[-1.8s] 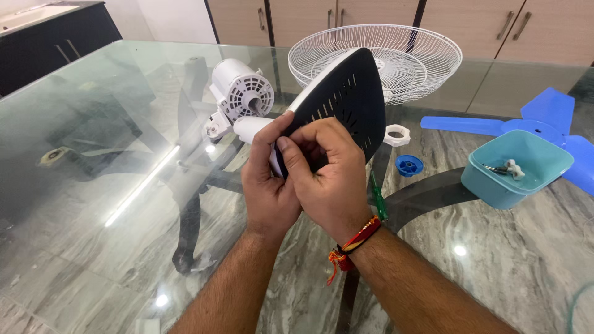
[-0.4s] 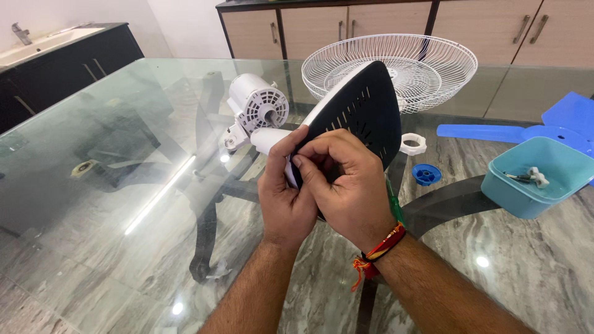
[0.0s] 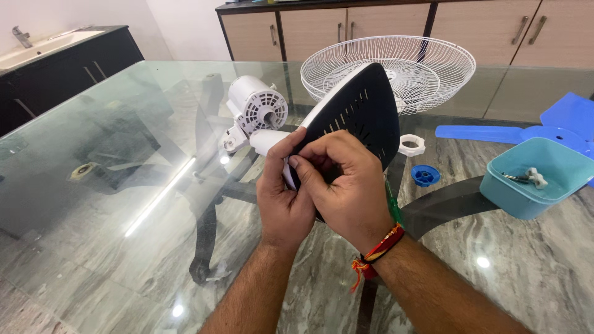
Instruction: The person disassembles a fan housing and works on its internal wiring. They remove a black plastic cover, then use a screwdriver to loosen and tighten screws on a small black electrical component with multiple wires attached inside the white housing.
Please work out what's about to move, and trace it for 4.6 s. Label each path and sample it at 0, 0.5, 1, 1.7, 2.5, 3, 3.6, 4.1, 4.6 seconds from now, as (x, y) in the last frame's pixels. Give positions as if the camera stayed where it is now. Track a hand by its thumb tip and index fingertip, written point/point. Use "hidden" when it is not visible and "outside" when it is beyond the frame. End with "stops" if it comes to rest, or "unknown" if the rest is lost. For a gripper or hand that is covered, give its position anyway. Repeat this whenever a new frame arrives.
black slotted base cover: (359, 123) (359, 123) (359, 120) (356, 121) (334, 153) (338, 156) (323, 167) (318, 165) (311, 167)
white fan housing with motor: (274, 140) (273, 140) (272, 140) (271, 140) (272, 133) (280, 124) (270, 128) (264, 116) (263, 115)
left hand: (308, 160)/(300, 132) (308, 160)/(301, 133) (307, 159)/(299, 131) (304, 162)/(298, 133) (301, 169)/(290, 132) (293, 169)/(282, 132) (275, 167)/(257, 136) (239, 156)/(242, 127) (262, 160)/(240, 128)
right hand: (298, 161)/(303, 158) (296, 161)/(301, 160) (298, 160)/(305, 160) (299, 165)/(301, 156) (346, 138)/(343, 134) (518, 172)/(513, 171) (400, 181)/(404, 171) (368, 191)/(383, 155) (364, 189)/(377, 160)

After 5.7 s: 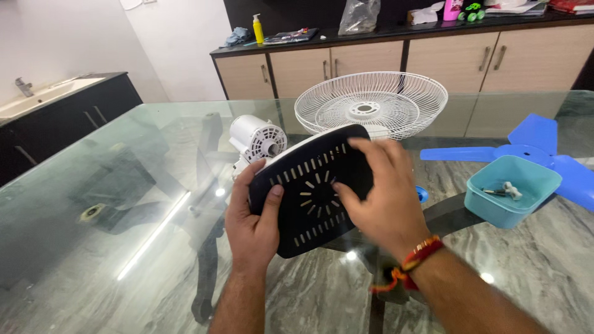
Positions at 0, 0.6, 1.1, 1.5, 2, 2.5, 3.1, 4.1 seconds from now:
green-handled screwdriver: hidden (376, 222) (383, 235) (403, 207) (341, 224) (334, 231) (341, 229) (403, 218)
left hand: (277, 187)/(263, 164) (270, 194)/(245, 169) (278, 197)/(257, 184) (276, 204)/(264, 188) (275, 204)/(268, 191) (237, 205)/(267, 192) (240, 202)/(268, 195) (238, 202)/(260, 196)
right hand: (340, 189)/(354, 143) (372, 230)/(392, 202) (370, 238)/(389, 235) (398, 213)/(399, 202) (350, 235)/(343, 218) (338, 245)/(338, 236) (343, 243)/(343, 235) (398, 224)/(401, 218)

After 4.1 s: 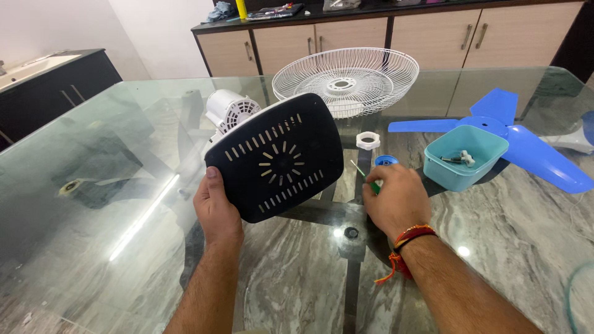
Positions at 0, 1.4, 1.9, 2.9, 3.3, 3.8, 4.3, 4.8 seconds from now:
black slotted base cover: (278, 160) (279, 164) (300, 163) (341, 134) (327, 145) (310, 144) (303, 176) (303, 151)
white fan housing with motor: (239, 123) (238, 129) (225, 155) (230, 178) (192, 167) (197, 153) stops
green-handled screwdriver: (371, 183) hidden hidden hidden hidden (342, 162) stops
left hand: (209, 169)/(233, 165) (211, 173)/(231, 157) (206, 173)/(224, 171) (190, 188)/(185, 189) (159, 195)/(149, 195) (203, 183)/(156, 155) (294, 207)/(281, 189) (298, 191)/(286, 167)
right hand: (366, 188)/(370, 183) (340, 180)/(348, 158) (367, 168)/(359, 160) (395, 159)/(389, 154) (377, 162)/(376, 157) (356, 168)/(357, 156) (341, 194)/(345, 180) (357, 195)/(352, 184)

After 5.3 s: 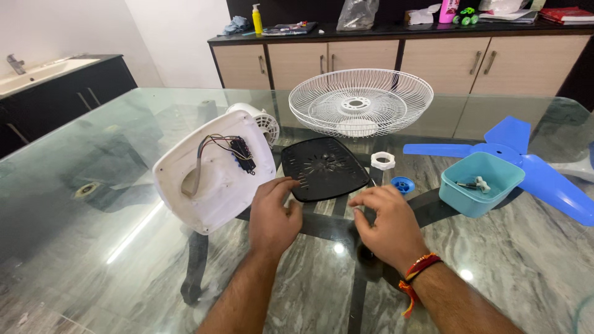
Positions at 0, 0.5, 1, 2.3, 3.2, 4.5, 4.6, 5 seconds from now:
white fan housing with motor: (215, 171) (215, 171) (218, 167) (231, 179) (258, 183) (293, 171) stops
green-handled screwdriver: (375, 186) (375, 186) (378, 208) (328, 202) (376, 224) (387, 224) (385, 224) (382, 222)
left hand: (293, 202)/(296, 183) (197, 186)/(169, 150) (200, 201)/(177, 189) (194, 207)/(188, 189) (220, 208)/(215, 189) (237, 170)/(247, 166) (235, 175)/(242, 168) (231, 179)/(238, 168)
right hand: (356, 212)/(353, 206) (356, 213)/(352, 202) (381, 209)/(377, 201) (349, 205)/(341, 203) (377, 218)/(374, 207) (373, 211)/(361, 199) (373, 210)/(361, 198) (373, 211)/(363, 193)

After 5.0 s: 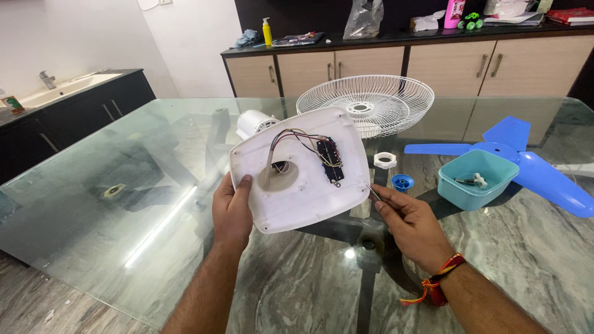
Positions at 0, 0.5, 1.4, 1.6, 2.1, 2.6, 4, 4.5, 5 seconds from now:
white fan housing with motor: (300, 169) (299, 169) (301, 171) (300, 172) (309, 178) (302, 169) (302, 181) (301, 179) (306, 184)
green-handled screwdriver: (381, 200) (380, 198) (376, 203) (374, 204) (306, 190) (335, 169) (341, 172) (386, 170) (422, 176)
black capacitor with wires: (279, 167) (279, 167) (279, 167) (279, 167) (279, 167) (279, 167) (279, 167) (275, 174) (311, 183)
left hand: (247, 177)/(253, 167) (259, 184)/(253, 175) (258, 174)/(251, 176) (261, 172)/(251, 178) (277, 174)/(262, 180) (260, 164)/(256, 173) (252, 166)/(254, 175) (250, 164)/(253, 174) (258, 166)/(257, 175)
right hand: (379, 207)/(370, 191) (379, 207)/(371, 187) (376, 210)/(369, 197) (373, 210)/(365, 196) (296, 203)/(287, 169) (314, 171)/(313, 165) (314, 185)/(333, 180) (368, 161)/(370, 159) (398, 165)/(398, 171)

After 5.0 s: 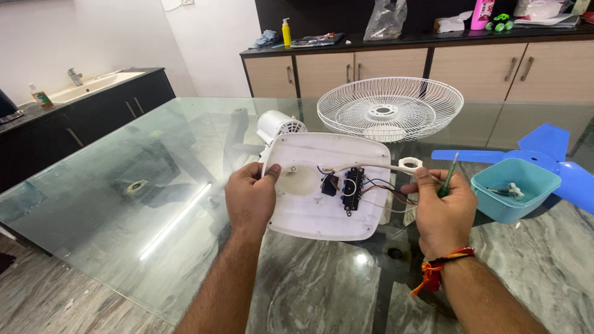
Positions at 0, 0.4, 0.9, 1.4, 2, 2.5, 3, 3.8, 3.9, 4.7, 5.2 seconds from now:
white fan housing with motor: (325, 186) (309, 183) stops
green-handled screwdriver: (447, 182) (434, 189) (414, 191) (416, 191) (410, 197) (381, 207) (381, 209) (394, 199) stops
black capacitor with wires: (329, 185) (322, 180) (302, 190) (313, 186) (320, 188) (353, 182) (333, 182) (340, 182) (342, 181) (353, 194) (352, 196)
left hand: (277, 166)/(275, 175) (285, 181)/(267, 152) (319, 197)/(300, 169) (323, 206)/(308, 176) (322, 196)/(318, 180) (348, 191)/(347, 176) (324, 184)/(335, 177) (335, 188)/(332, 186) (342, 192)/(335, 190) (358, 204)/(347, 185) (360, 207)/(347, 188)
right hand: (421, 169)/(421, 176) (406, 181)/(409, 189) (394, 192)/(391, 194) (398, 193)/(396, 199) (390, 200)/(391, 197) (355, 218)/(355, 209) (360, 220)/(361, 213) (372, 207)/(369, 205) (374, 204)/(370, 202) (372, 207)/(368, 201) (370, 207)/(364, 201)

